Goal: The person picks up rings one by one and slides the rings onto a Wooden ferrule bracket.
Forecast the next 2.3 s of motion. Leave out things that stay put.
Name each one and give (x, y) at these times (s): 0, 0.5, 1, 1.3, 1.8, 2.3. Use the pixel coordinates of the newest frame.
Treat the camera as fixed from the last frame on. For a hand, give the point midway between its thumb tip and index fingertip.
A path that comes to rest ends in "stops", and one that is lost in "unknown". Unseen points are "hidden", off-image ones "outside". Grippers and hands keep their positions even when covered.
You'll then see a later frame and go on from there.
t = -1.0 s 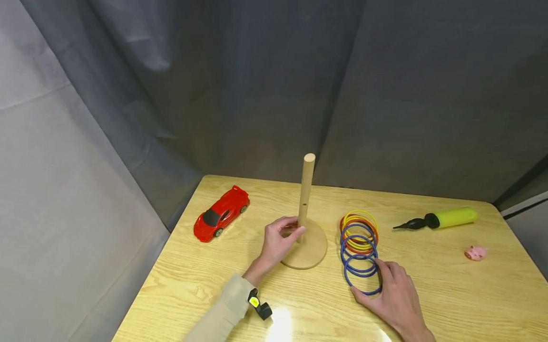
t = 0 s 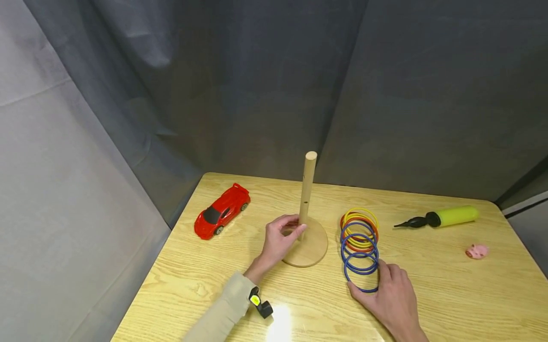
blue plastic ring: (363, 273) (365, 269) (368, 249) (368, 232) (371, 185) hidden
right hand: (370, 271) (373, 268) (374, 248) (374, 230) (376, 188) unknown

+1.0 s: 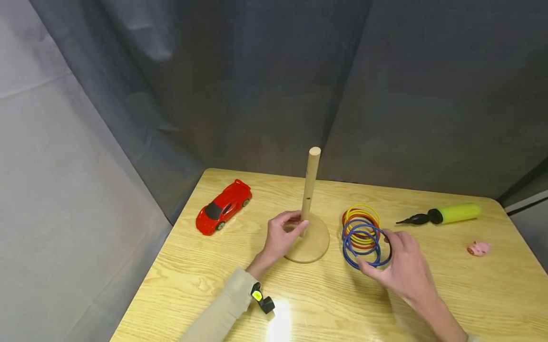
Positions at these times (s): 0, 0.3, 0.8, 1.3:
blue plastic ring: (370, 246) (371, 229) (375, 182) hidden
right hand: (376, 245) (377, 227) (380, 185) unknown

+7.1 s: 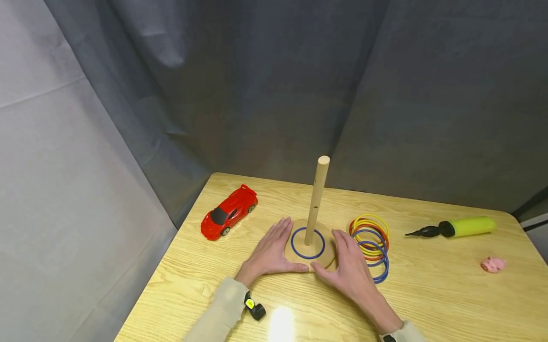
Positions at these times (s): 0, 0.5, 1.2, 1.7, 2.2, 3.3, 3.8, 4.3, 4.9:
blue plastic ring: (369, 259) (369, 259) (369, 260) (369, 260) (369, 260) (368, 259) (368, 258) (370, 241) (372, 217)
right hand: (329, 245) (349, 252) (378, 259) (377, 260) (377, 261) (374, 259) (375, 258) (373, 240) (376, 217)

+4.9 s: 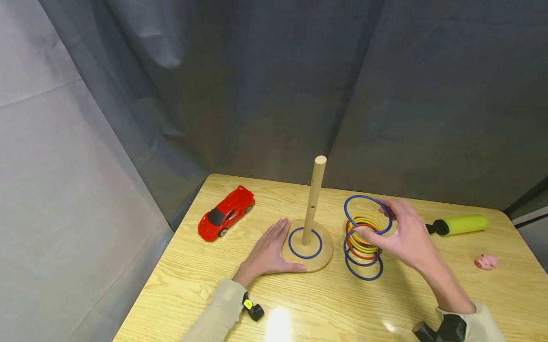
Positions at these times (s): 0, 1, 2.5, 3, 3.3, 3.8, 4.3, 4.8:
blue plastic ring: (368, 216) (357, 174) (323, 186) (320, 204) (316, 219) (307, 240) stops
right hand: (371, 216) (362, 175) (330, 186) (328, 204) (323, 219) (314, 238) stops

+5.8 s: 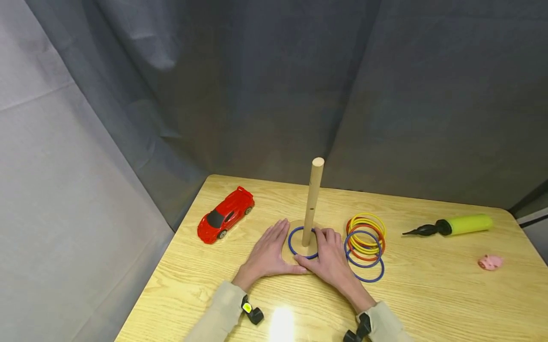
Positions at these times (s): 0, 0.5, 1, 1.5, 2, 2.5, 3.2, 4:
right hand: (312, 239) (312, 239) (319, 239) (350, 243) (370, 246) (369, 247) (372, 258) (369, 258)

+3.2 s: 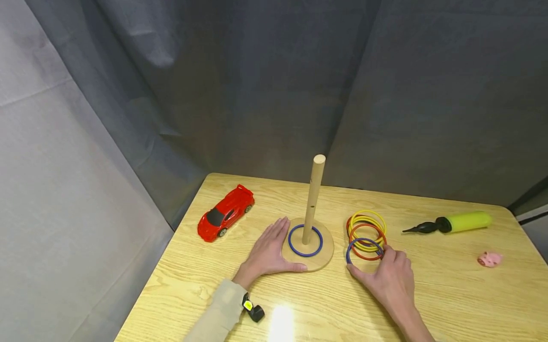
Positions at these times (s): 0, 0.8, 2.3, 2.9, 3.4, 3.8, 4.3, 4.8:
blue plastic ring: (366, 256) (366, 257) (368, 245) (374, 224) (375, 204) (368, 189) (365, 169) (344, 165)
right hand: (372, 256) (370, 256) (372, 243) (375, 222) (376, 205) (370, 189) (367, 170) (347, 166)

